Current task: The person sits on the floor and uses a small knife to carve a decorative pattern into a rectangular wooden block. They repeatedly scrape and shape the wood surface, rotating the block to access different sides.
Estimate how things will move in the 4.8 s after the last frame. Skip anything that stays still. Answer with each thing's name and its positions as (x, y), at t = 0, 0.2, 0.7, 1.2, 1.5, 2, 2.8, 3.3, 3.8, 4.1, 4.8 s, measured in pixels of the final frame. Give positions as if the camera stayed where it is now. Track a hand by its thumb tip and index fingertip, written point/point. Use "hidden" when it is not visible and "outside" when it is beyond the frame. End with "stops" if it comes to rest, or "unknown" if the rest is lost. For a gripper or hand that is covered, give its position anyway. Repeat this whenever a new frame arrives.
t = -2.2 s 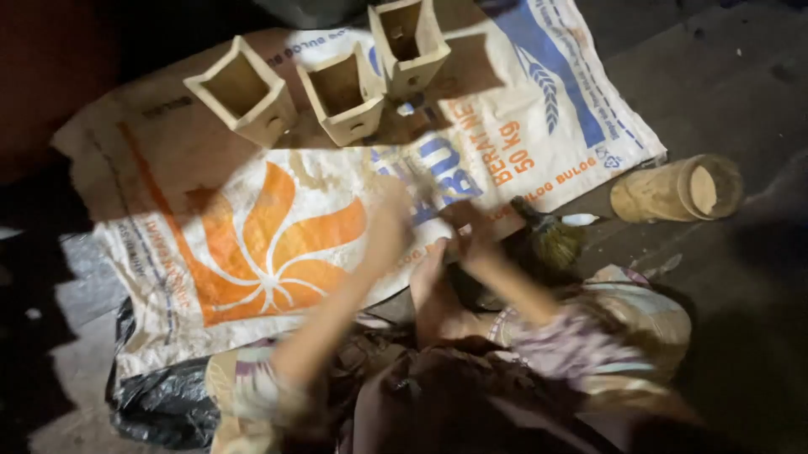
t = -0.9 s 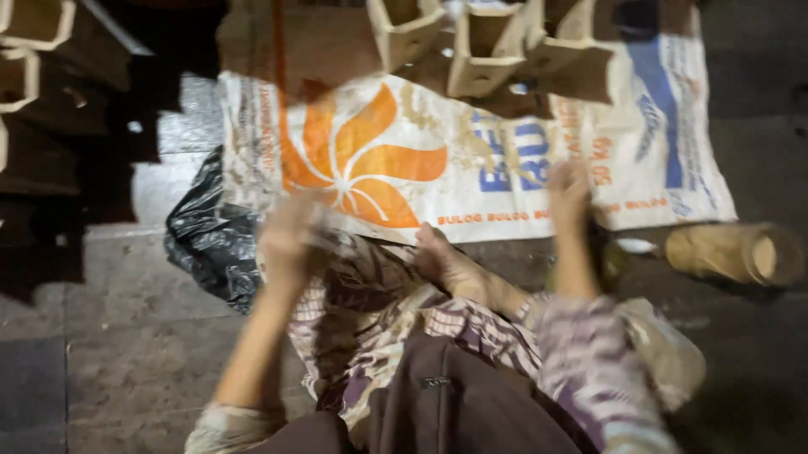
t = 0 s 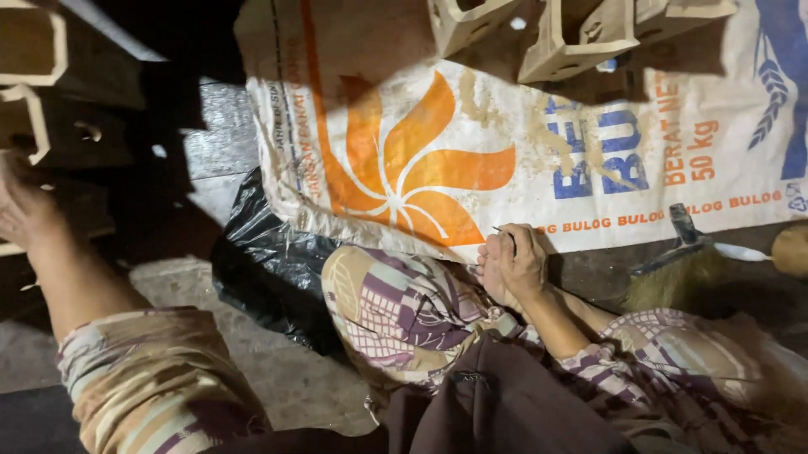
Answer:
hollow tan block with cut-out holes: (50, 126) (57, 139) (209, 97) (251, 108) stops
hollow tan block with cut-out holes: (57, 214) (63, 244) (199, 187) (267, 201) stops
hollow tan block with cut-out holes: (53, 50) (53, 50) (53, 50) (53, 50) (57, 61) (108, 109) (197, 151) (184, 149) stops
hollow tan block with cut-out holes: hidden hidden hidden outside outside (8, 59) (149, 85) (135, 83) stops
tan block with keyhole openings and carved lines: hidden hidden hidden hidden hidden hidden hidden hidden outside (89, 243) (552, 293)
small thin carving knife: (501, 232) (501, 232) (505, 229) (508, 230) (513, 236) (512, 227) (511, 227) (510, 226) (505, 225) (508, 231) (631, 252)
left hand: (50, 169)/(34, 154) (87, 179)/(45, 171) (210, 141)/(214, 133) (20, 66)/(5, 61) (50, 73)/outside (57, 124)/(46, 97) (170, 142)/(166, 113) unknown
right hand: (507, 235)/(503, 230) (508, 234)/(504, 230) (510, 232)/(507, 227) (513, 234)/(509, 229) (516, 238)/(514, 234) (515, 233)/(514, 227) (515, 232)/(512, 227) (510, 228)/(509, 224) (507, 227)/(504, 224) (513, 234)/(509, 230) (630, 256)/(630, 253)

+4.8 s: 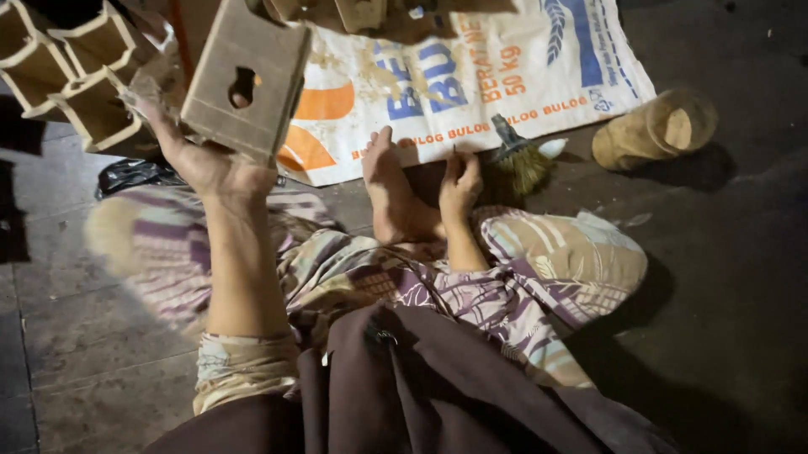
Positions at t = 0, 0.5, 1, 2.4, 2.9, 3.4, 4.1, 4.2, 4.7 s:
tan block with keyhole openings and carved lines: (246, 86) (268, 75) (355, 106) (345, 104) (345, 104) (345, 104) (345, 101) (344, 104) (340, 93)
small thin carving knife: (456, 153) (430, 121) (406, 87) (392, 118) (378, 81) (380, 87) (345, 106) (341, 106) (338, 105)
left hand: (141, 104)/(206, 52) (211, 70)/(230, 52) (306, 82)/(338, 95) (317, 98)/(321, 112) (322, 107)/(324, 116) (320, 105)/(320, 112) (308, 99)/(325, 112) (309, 103)/(325, 117) (310, 77)/(323, 92)
right hand: (455, 156)/(457, 155) (434, 125)/(431, 126) (412, 89)/(408, 85) (398, 118)/(388, 116) (382, 85)/(372, 75) (387, 94)/(383, 88) (348, 109)/(338, 100) (345, 108)/(334, 99) (351, 113)/(340, 108)

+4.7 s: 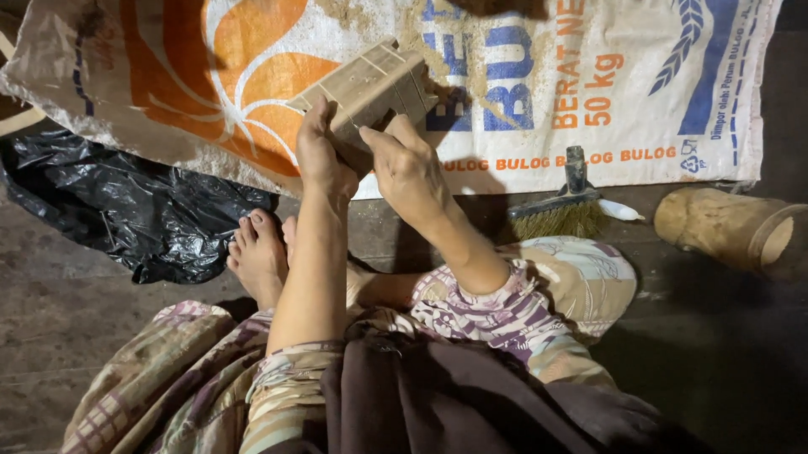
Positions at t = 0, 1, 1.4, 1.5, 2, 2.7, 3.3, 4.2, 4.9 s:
small thin carving knife: (360, 129) (388, 127) (351, 131) (350, 133) (364, 158) (371, 120) (385, 143) (407, 95) (402, 94)
left hand: (323, 75)/(338, 90) (309, 98)/(342, 90) (319, 92)/(351, 87) (319, 94)/(350, 89) (316, 95)/(342, 93) (323, 105)/(345, 103) (321, 104)/(340, 103) (353, 122)/(350, 119) (358, 132)/(344, 159)
right hand: (377, 144)/(363, 133) (405, 130)/(393, 126) (362, 136)/(347, 127) (363, 138)/(345, 129) (388, 164)/(372, 157) (387, 130)/(372, 121) (399, 154)/(389, 148) (417, 104)/(413, 91) (413, 103)/(406, 93)

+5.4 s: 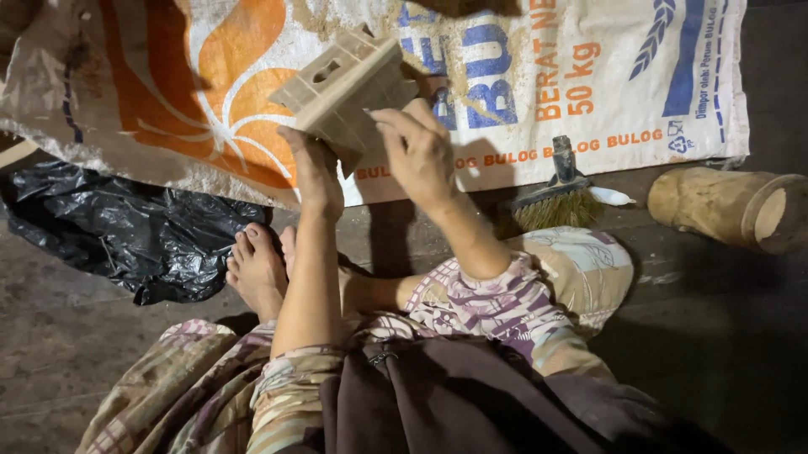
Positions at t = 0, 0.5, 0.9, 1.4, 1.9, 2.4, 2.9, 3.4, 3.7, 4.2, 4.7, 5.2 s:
tan block with keyhole openings and carved lines: (346, 93) (348, 92) (345, 93) (345, 93) (346, 88) (348, 89) (345, 97) (348, 100) (351, 99) (357, 96) (364, 106) (361, 109)
small thin carving knife: (371, 113) (347, 123) (352, 131) (364, 143) (332, 137) (352, 157) (410, 82) (404, 84) (415, 110) (460, 81) (424, 86) (412, 84)
left hand: (290, 132)/(319, 108) (296, 134)/(325, 120) (287, 113)/(323, 108) (292, 110)/(327, 133) (304, 113)/(333, 131) (301, 111)/(341, 117) (296, 118)/(338, 134) (306, 123)/(329, 114) (310, 123)/(329, 113) (363, 150)/(348, 124) (364, 157)/(355, 151) (366, 148)/(355, 144)
right hand: (384, 126)/(374, 118) (363, 132)/(350, 126) (362, 139)/(355, 135) (373, 151)/(365, 146) (345, 144)/(330, 134) (363, 164)/(353, 161) (419, 97)/(409, 84) (410, 94)/(401, 86) (423, 125)/(414, 121) (470, 89)/(462, 84) (432, 89)/(422, 81) (420, 96)/(411, 89)

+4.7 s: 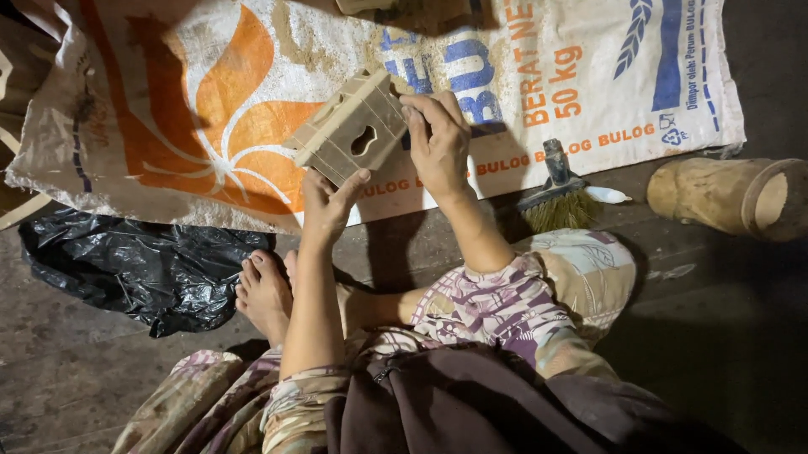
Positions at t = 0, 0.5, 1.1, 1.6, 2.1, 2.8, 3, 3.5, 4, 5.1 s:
small thin carving knife: (405, 106) (395, 105) (421, 154) (392, 123) (380, 121) (399, 146) (403, 155) (344, 150) (345, 155) (340, 143)
left hand: (355, 178)/(347, 172) (357, 168)/(347, 165) (343, 149)/(334, 145) (296, 163)/(345, 178) (302, 164)/(343, 175) (302, 167)/(339, 163) (287, 160)/(324, 138) (292, 164)/(354, 158) (297, 170)/(348, 160) (277, 151)/(342, 141)
right hand: (413, 108)/(403, 102) (403, 115)/(394, 110) (428, 160)/(420, 159) (402, 122)/(390, 114) (388, 123)/(375, 114) (411, 160)/(401, 156) (414, 164)/(404, 162) (353, 153)/(340, 147) (355, 165)/(346, 159) (358, 150)/(343, 145)

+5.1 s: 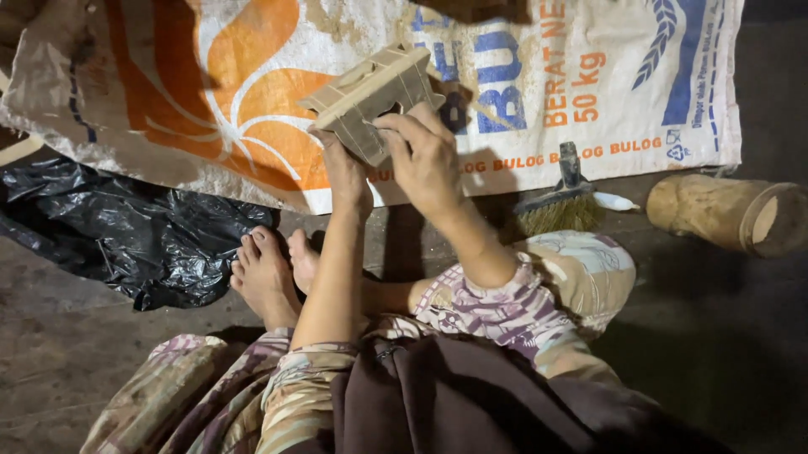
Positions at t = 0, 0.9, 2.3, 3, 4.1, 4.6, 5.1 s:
tan block with keyhole openings and carved lines: (372, 103) (375, 105) (384, 120) (393, 122) (403, 126) (392, 126) (400, 128)
small thin carving knife: (372, 124) (369, 157) (424, 112) (440, 156) (458, 112) (427, 128) (431, 134)
left hand: (305, 125)/(368, 122) (305, 121)/(368, 117) (391, 151)/(372, 124) (392, 146)/(379, 129) (389, 133)/(381, 120) (384, 137)/(364, 109) (395, 144)/(378, 123)
right hand: (389, 133)/(376, 125) (386, 165)/(373, 162) (436, 117)/(425, 111) (450, 156)/(443, 159) (465, 124)/(452, 103) (423, 132)/(426, 118) (433, 125)/(431, 133)

